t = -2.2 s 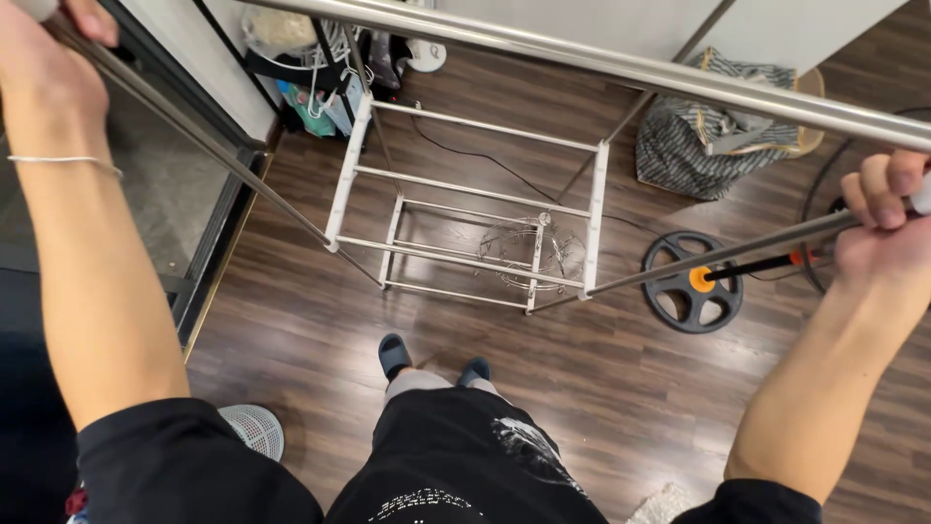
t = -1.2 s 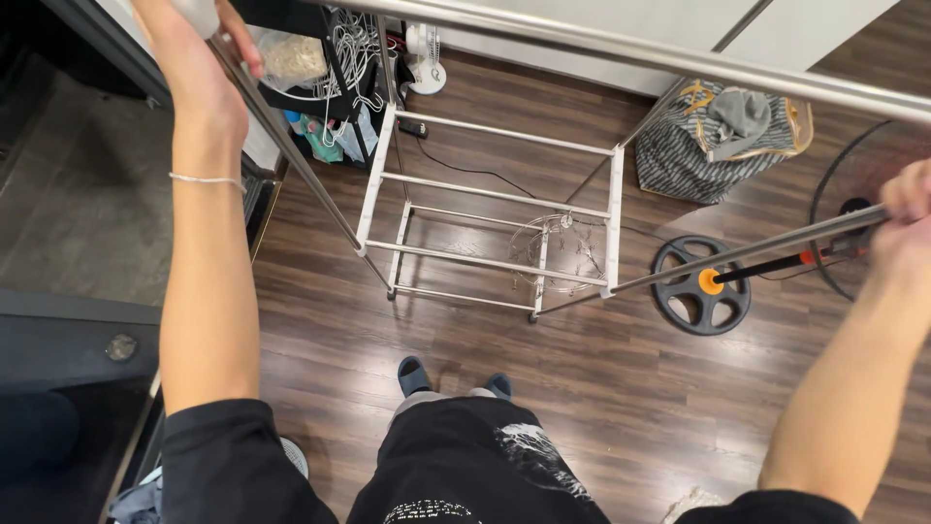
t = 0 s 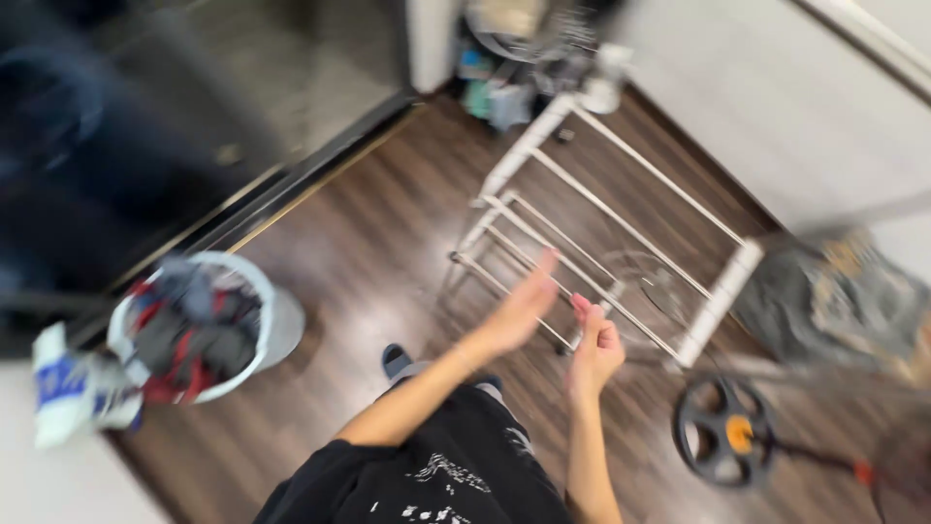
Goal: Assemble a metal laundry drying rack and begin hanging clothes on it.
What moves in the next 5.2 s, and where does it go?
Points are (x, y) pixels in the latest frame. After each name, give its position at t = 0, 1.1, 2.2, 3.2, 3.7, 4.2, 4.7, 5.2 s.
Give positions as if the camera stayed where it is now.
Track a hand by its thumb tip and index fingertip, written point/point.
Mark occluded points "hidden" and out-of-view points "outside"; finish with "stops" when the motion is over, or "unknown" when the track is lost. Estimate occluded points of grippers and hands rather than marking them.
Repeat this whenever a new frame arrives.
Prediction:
navy blue sock: hidden hidden (166, 300) (166, 300) (166, 300) (181, 305) (211, 255) (250, 272)
slate blue garment: (186, 287) (186, 287) (181, 277) (149, 277) (90, 272) (90, 272) (90, 272) (166, 274)
taupe gray garment: hidden (151, 328) (151, 328) (151, 334) (154, 341) (131, 332) (152, 350) (128, 354)
bright blue cloth: hidden (158, 304) (158, 304) (168, 319) (180, 322) (173, 318) (177, 341) (145, 324)
left hand: (549, 287)/(547, 250) (143, 335)/(131, 338) (212, 346)/(184, 336) (178, 335)/(160, 336) (179, 357)/(162, 345) (162, 335)/(148, 344) (178, 357)/(156, 355) (181, 327)/(163, 315)
right hand: (605, 316)/(595, 313) (192, 300)/(206, 292) (212, 295)/(215, 286) (187, 325)/(192, 289) (143, 302)/(140, 275) (178, 303)/(180, 297) (194, 257)/(201, 249) (224, 277)/(236, 271)

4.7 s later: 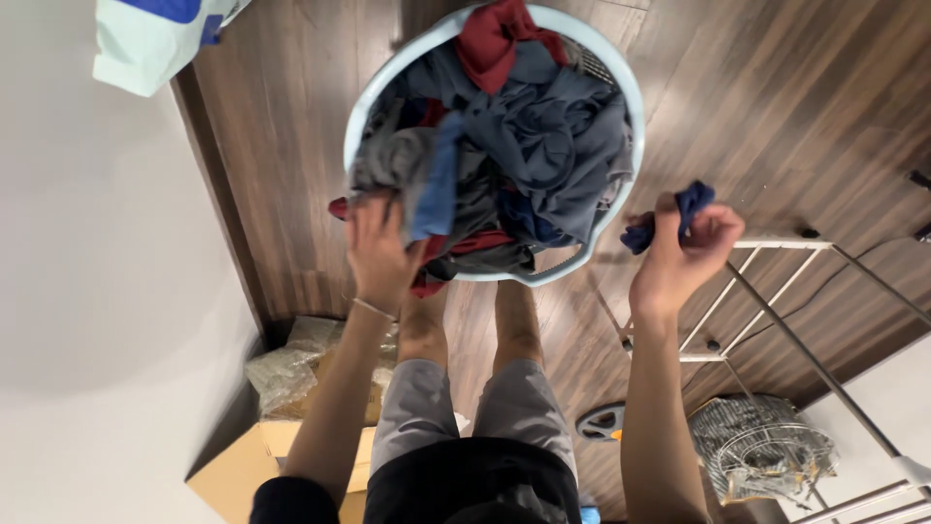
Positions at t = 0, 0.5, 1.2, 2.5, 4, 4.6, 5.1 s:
navy blue sock: (672, 214) (628, 203) hidden hidden (628, 445) outside outside
slate blue garment: (553, 138) (575, 144) (525, 161) (481, 169) (481, 188) stops
taupe gray garment: (393, 163) (366, 163) stops
bright blue cloth: (436, 182) (434, 145) (434, 145) (434, 145) (434, 145) hidden hidden
light lavender-gray garment: (603, 172) (603, 172) (603, 172) (594, 228) (586, 197) stops
left hand: (432, 236)/(402, 197) (495, 249)/(502, 228) (492, 246)/(487, 208) (461, 230)/(404, 189) outside/(622, 508) outside outside
right hand: (659, 198)/(687, 202) (606, 192)/(618, 178) (499, 247)/(506, 221) (600, 262)/(591, 256) (680, 494)/(678, 485) outside outside

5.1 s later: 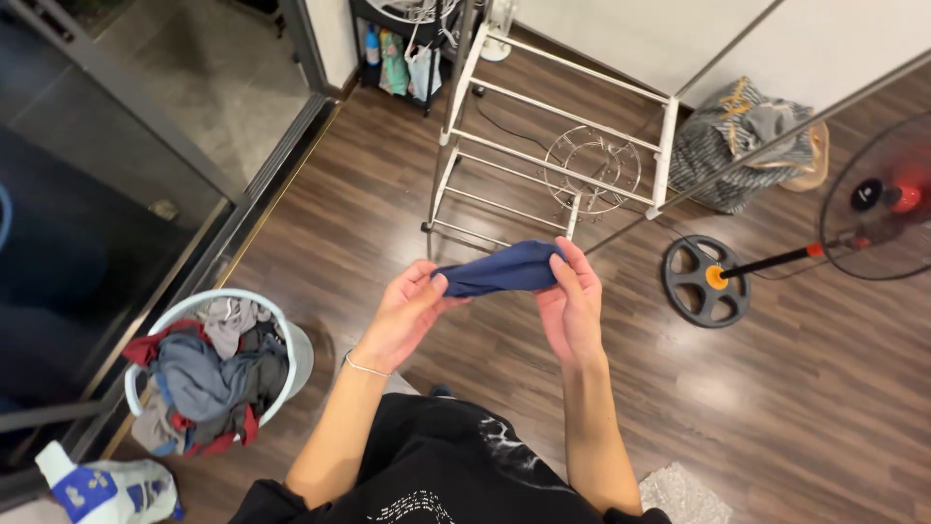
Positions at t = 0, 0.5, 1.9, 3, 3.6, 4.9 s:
navy blue sock: (499, 271) (470, 225) (602, 233) (573, 240) (564, 224) (549, 212)
left hand: (447, 283)/(452, 278) (404, 171)/(420, 169) (581, 213)/(579, 209) (570, 237)/(572, 235) (561, 223)/(564, 218) (556, 205)/(555, 202)
right hand: (562, 256)/(555, 238) (536, 221)/(541, 180) (620, 227)/(619, 223) (601, 226)/(609, 224) (587, 221)/(581, 216) (574, 202)/(580, 202)

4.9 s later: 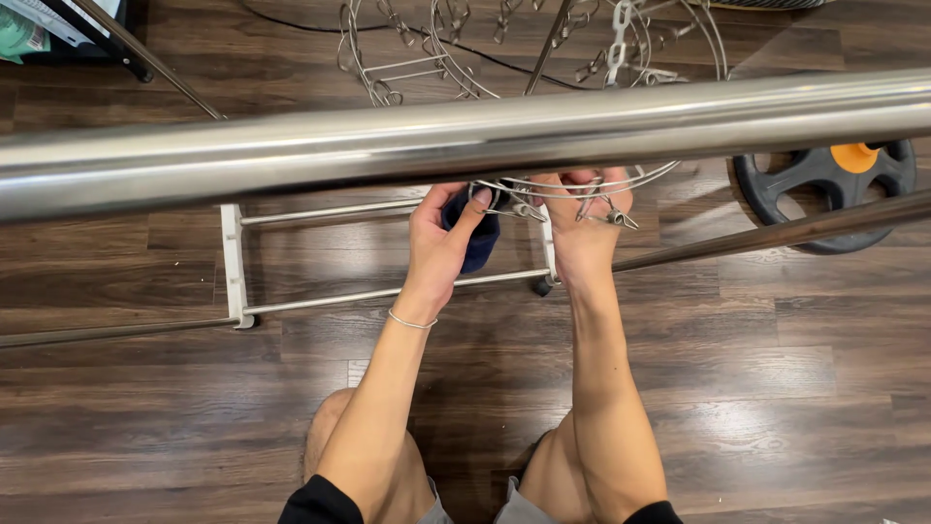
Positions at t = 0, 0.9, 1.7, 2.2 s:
round wire clip hanger: (535, 73) (541, 94) (551, 102) (549, 82)
navy blue sock: (474, 230) (496, 230) (501, 233) (505, 214)
left hand: (486, 199)/(481, 187) (504, 200)/(498, 202) (513, 207)/(507, 204) (486, 206)/(467, 208)

